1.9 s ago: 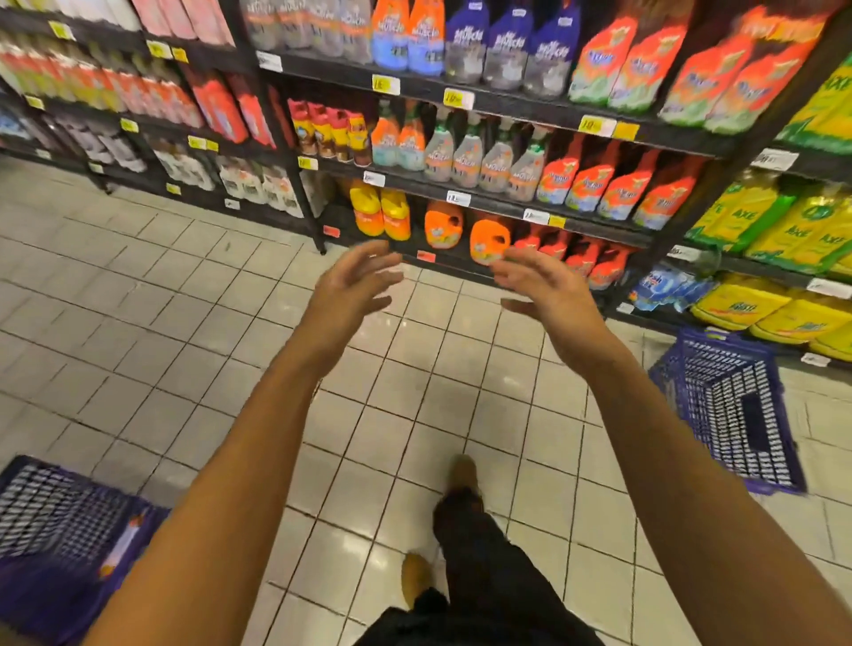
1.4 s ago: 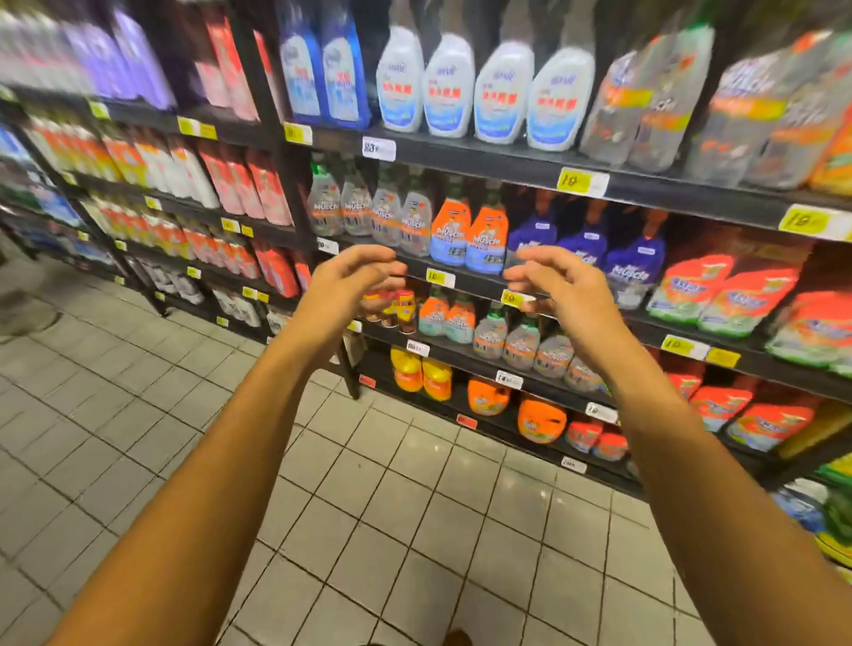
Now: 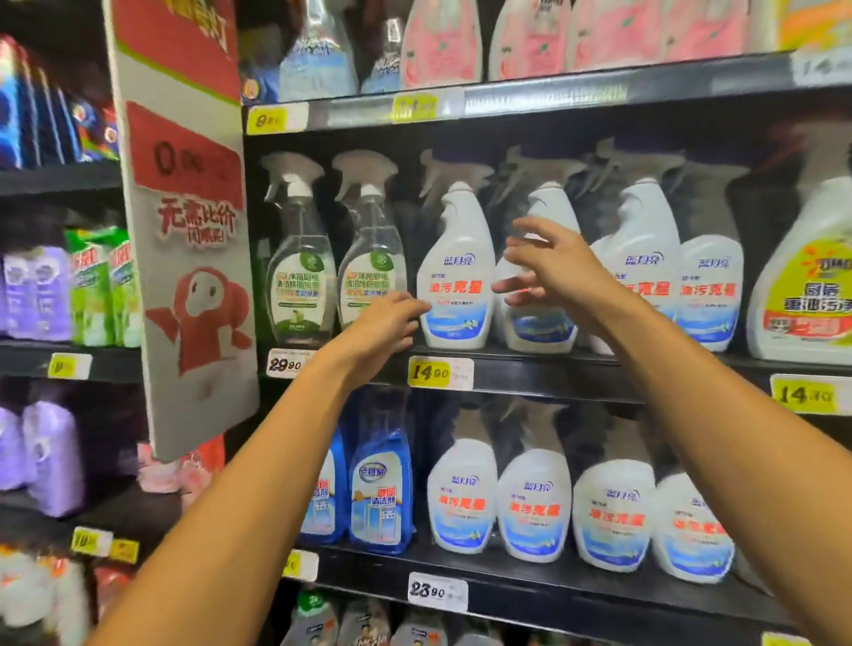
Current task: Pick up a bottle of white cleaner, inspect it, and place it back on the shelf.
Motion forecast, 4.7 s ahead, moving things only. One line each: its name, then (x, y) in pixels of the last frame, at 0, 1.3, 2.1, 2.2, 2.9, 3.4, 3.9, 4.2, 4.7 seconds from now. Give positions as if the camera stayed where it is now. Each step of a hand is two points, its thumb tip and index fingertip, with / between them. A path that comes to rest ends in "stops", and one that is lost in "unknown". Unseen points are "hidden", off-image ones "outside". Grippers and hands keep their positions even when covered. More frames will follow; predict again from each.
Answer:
white spray cleaner bottle with blue trigger: (457, 260) (456, 254) (460, 254) (464, 255) (522, 280) (529, 292) (471, 355) (428, 462) outside
left hand: (429, 304)/(434, 304) (448, 321)/(431, 291) (436, 334)/(433, 287) (439, 335)/(434, 288) (507, 355)/(488, 325) (520, 363)/(498, 332) (444, 449)/(440, 409) (408, 536)/(408, 501) outside
right hand: (504, 252)/(509, 224) (468, 267)/(486, 228) (475, 287)/(480, 239) (481, 285)/(484, 238) (546, 275)/(541, 262) (555, 276)/(544, 267) (524, 363)/(490, 346) (468, 456)/(449, 445) (463, 638)/(444, 619)

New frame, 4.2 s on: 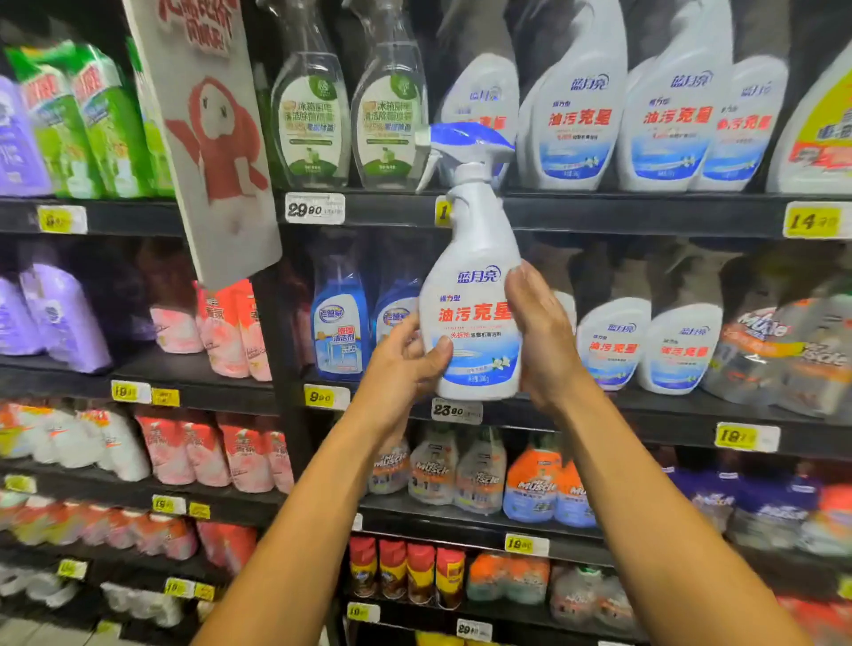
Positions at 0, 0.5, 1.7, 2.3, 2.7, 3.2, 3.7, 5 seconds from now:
white spray cleaner bottle with blue trigger: (471, 280) (463, 424) (460, 453) (557, 580) (571, 629) (515, 634) (538, 590) (467, 567)
left hand: (455, 341)/(450, 318) (391, 467)/(425, 453) (420, 511)/(443, 499) outside/(538, 628) outside outside outside outside/(456, 619)
right hand: (509, 273)/(487, 268) (498, 419)/(476, 414) (493, 437)/(477, 446) (589, 535)/(562, 561) (605, 580)/(569, 582) (545, 578)/(525, 600) (554, 520)/(505, 554) (481, 563)/(461, 521)

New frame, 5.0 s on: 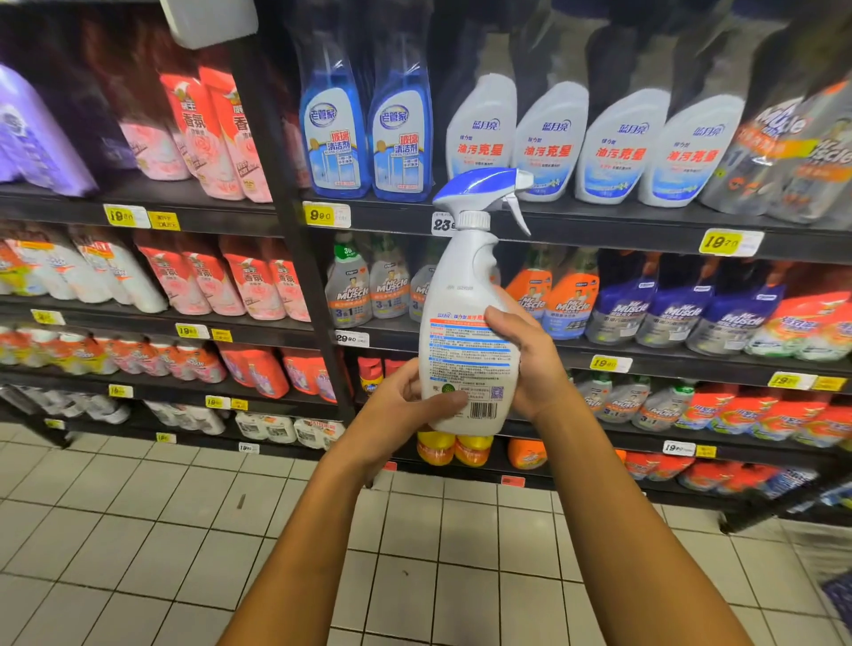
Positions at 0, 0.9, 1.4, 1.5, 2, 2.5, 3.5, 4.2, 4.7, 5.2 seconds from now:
white spray cleaner bottle with blue trigger: (467, 320) (469, 324) (468, 321) (467, 317) (463, 299) (457, 290) (486, 229) (476, 227) (484, 212) (491, 225)
left hand: (464, 397)/(457, 362) (450, 362)/(473, 360) (436, 355)/(457, 352) (438, 349)/(454, 343) (426, 329)/(442, 302) (427, 322)/(442, 291) (449, 205)/(450, 181) (443, 203)/(457, 185) (484, 262)/(454, 209) (507, 303)/(495, 234)
right hand: (480, 313)/(463, 288) (472, 306)/(482, 279) (465, 312)/(492, 275) (467, 317)/(487, 266) (458, 325)/(457, 264) (455, 316)/(462, 245) (498, 162)/(489, 157) (483, 162)/(478, 161) (486, 173)/(491, 169) (500, 116)/(467, 153)

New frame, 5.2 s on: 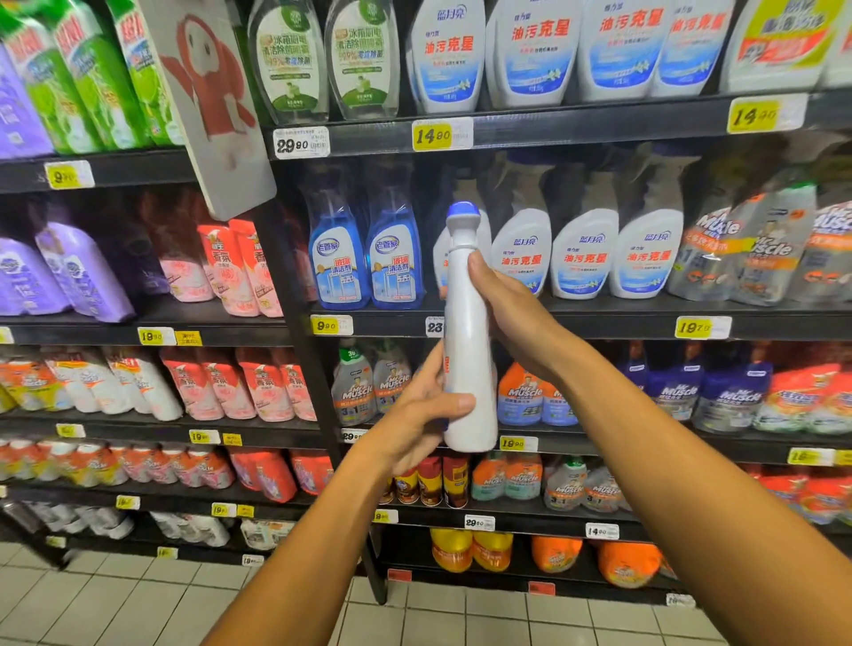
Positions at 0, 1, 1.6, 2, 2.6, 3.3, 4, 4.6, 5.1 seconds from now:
white spray cleaner bottle with blue trigger: (467, 340) (453, 354) (466, 344) (481, 337) (469, 353) (437, 322) (412, 225) (432, 57) (454, 9)
left hand: (485, 411)/(474, 344) (416, 375)/(468, 364) (465, 370)/(454, 336) (454, 397)/(458, 377) (444, 412)/(443, 387) (397, 359)/(417, 318) (385, 290)/(380, 233) (403, 130)/(399, 71) (425, 63)/(426, 19)
right hand: (464, 257)/(442, 282) (452, 281)/(438, 279) (459, 281)/(454, 297) (500, 267)/(469, 275) (495, 345)/(484, 327) (465, 346)/(454, 294) (449, 221)/(450, 201) (450, 65)/(457, 24) (467, 4)/outside

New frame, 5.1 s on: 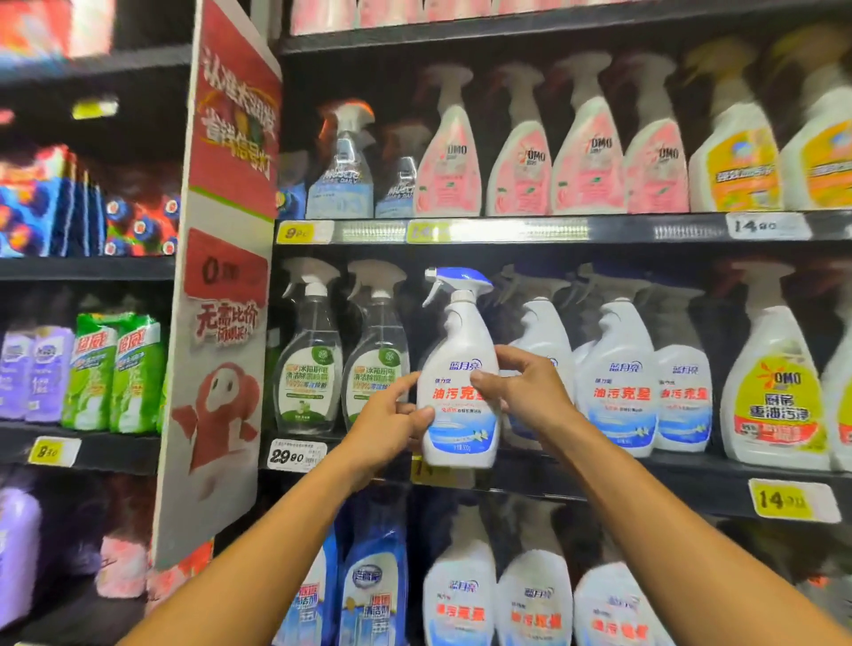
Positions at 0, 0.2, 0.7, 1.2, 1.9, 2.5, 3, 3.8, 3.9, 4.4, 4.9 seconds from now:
white spray cleaner bottle with blue trigger: (545, 346) (545, 346) (545, 346) (545, 346) (545, 346) (545, 346) (538, 365) (538, 399) (539, 415) (523, 552) outside
left hand: (430, 411)/(434, 380) (429, 399)/(433, 370) (432, 399)/(432, 360) (440, 416)/(416, 358) (442, 424)/(417, 364) (428, 420)/(423, 392) (487, 397)/(490, 385) (534, 457)/(525, 436) (534, 480)/(524, 448) outside/(490, 609) outside
right hand: (471, 374)/(474, 356) (468, 364)/(472, 348) (461, 367)/(472, 344) (460, 367)/(472, 350) (459, 378)/(479, 336) (528, 346)/(541, 312) (532, 357)/(555, 346) (550, 372)/(559, 354) (550, 389)/(560, 368) (544, 507)/(523, 506) outside

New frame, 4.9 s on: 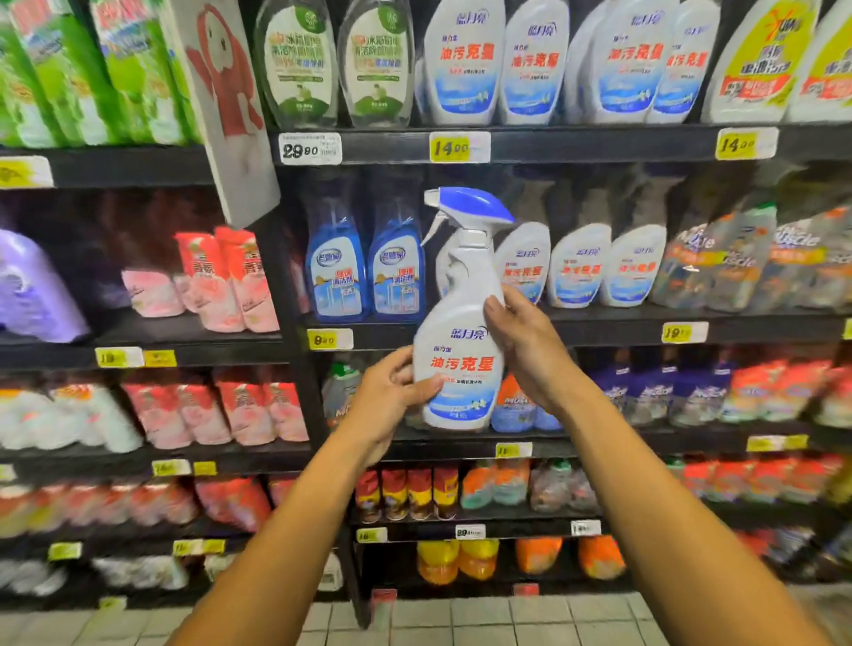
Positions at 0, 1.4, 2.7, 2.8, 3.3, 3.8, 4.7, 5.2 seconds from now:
white spray cleaner bottle with blue trigger: (459, 326) (527, 343) (506, 388) (504, 387) (486, 360) (484, 358) (567, 329) (587, 337)
left hand: (443, 382)/(438, 354) (493, 305)/(492, 326) (474, 443)/(468, 405) (471, 443)/(468, 403) (429, 388)/(451, 351) (428, 355)/(434, 325) (576, 393)/(552, 353) (614, 407)/(566, 354)
right hand: (481, 299)/(469, 287) (526, 308)/(515, 307) (506, 395)/(517, 337) (505, 399)/(517, 339) (499, 380)/(486, 337) (498, 363)/(484, 323) (563, 296)/(517, 299) (570, 283)/(524, 302)

